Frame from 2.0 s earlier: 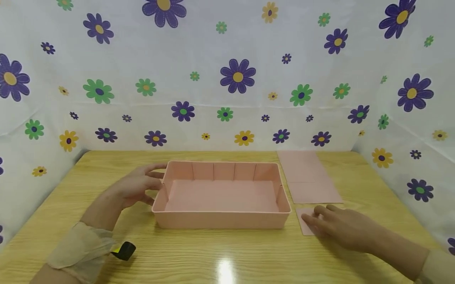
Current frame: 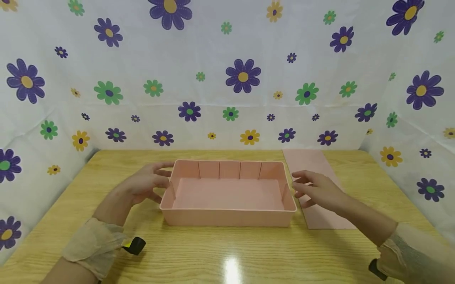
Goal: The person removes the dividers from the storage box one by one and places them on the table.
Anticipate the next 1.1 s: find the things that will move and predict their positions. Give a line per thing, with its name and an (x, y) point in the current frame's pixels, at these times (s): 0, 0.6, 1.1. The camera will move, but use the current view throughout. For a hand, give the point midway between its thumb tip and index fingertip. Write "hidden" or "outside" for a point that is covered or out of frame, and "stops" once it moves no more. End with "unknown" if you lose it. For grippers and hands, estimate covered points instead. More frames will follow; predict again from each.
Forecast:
left hand: (173, 170) (173, 172) (171, 185)
right hand: (281, 177) (274, 177) (277, 187)

